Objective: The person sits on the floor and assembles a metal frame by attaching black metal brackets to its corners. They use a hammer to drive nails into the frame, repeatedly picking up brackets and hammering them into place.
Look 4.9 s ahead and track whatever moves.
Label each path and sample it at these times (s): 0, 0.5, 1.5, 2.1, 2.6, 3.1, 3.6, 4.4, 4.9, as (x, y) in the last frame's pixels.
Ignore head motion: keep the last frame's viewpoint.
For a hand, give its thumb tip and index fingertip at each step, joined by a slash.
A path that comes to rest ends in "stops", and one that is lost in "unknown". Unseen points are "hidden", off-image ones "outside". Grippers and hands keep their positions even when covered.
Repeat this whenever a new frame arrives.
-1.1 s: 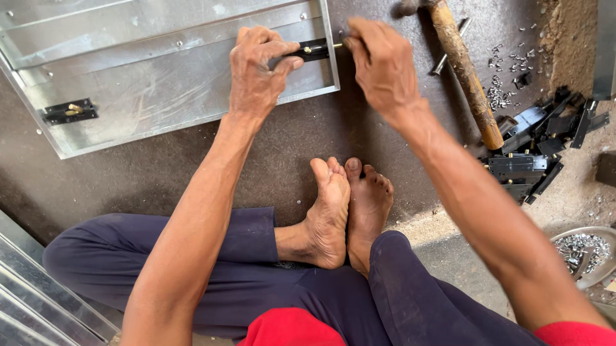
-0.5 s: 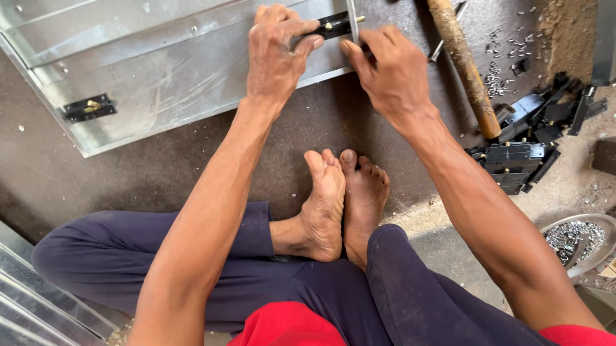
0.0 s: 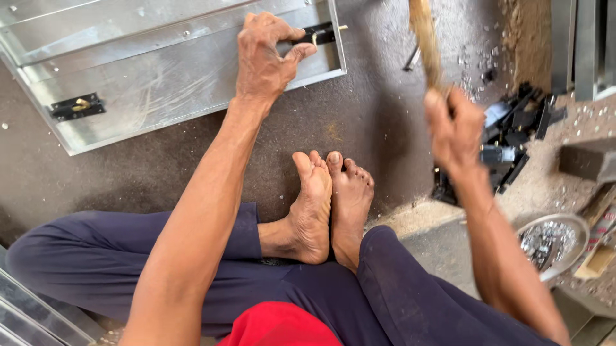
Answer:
galvanized sheet metal panel: (173, 43) (171, 6) stops
wooden-handled hammer: (426, 43) (356, 54) (417, 157) (534, 34) (421, 58) (555, 126) (526, 116) (593, 66) (572, 96)
black latch bracket with brass bolt: (316, 36) (331, 32) stops
thin steel punch: (415, 56) (415, 56) outside (336, 6) (339, 11) (433, 115) stops
short thick steel rivet setter: hidden (473, 124) (473, 124) (473, 124) (473, 124) (470, 124) (408, 28) (337, 8) (342, 7)
left hand: (314, 48)/(300, 35) (300, 37)/(300, 38) (401, 8)/(407, 0) (333, 18)/outside (323, 22)/(335, 3) (458, 118)/(453, 113) (408, 55)/(413, 33) (326, 16)/outside (328, 11)/outside
right hand: (431, 96)/(432, 110) (370, 101)/(381, 117) (421, 192)/(424, 205) (488, 129)/(462, 133) (423, 109)/(424, 130) (533, 169)/(506, 189) (503, 167)/(483, 185) (457, 121)/(440, 121) (462, 117)/(442, 126)

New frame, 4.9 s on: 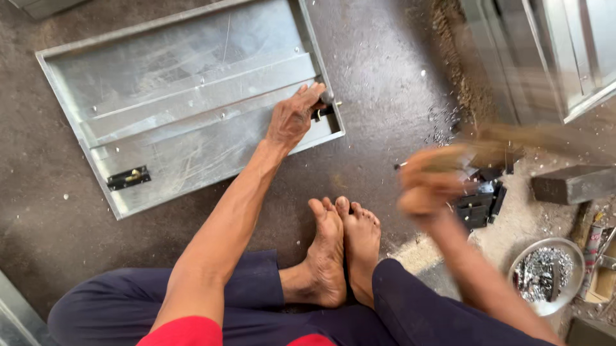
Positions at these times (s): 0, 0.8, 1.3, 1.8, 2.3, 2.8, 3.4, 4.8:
galvanized sheet metal panel: (194, 101) (194, 101) (199, 127) (204, 101) (199, 125) (204, 128) (198, 132) (196, 118)
wooden-handled hammer: (501, 146) (413, 215) (413, 215) (413, 215) (413, 215) (385, 170) (363, 150) (418, 140)
short thick steel rivet setter: (324, 99) (352, 161) stops
left hand: (314, 101)/(324, 86) (325, 142)/(312, 127) (314, 171)/(293, 130) (305, 127)/(282, 124) (300, 153)/(288, 148) (303, 156)/(293, 151) (303, 154)/(295, 150) (302, 93)/(290, 87)
right hand: (427, 168)/(415, 177) (442, 148)/(447, 141) (398, 155)/(394, 151) (334, 142)/(322, 135) (393, 209)/(410, 190) (397, 213)/(402, 210) (378, 185)/(384, 204) (385, 193)/(382, 197)

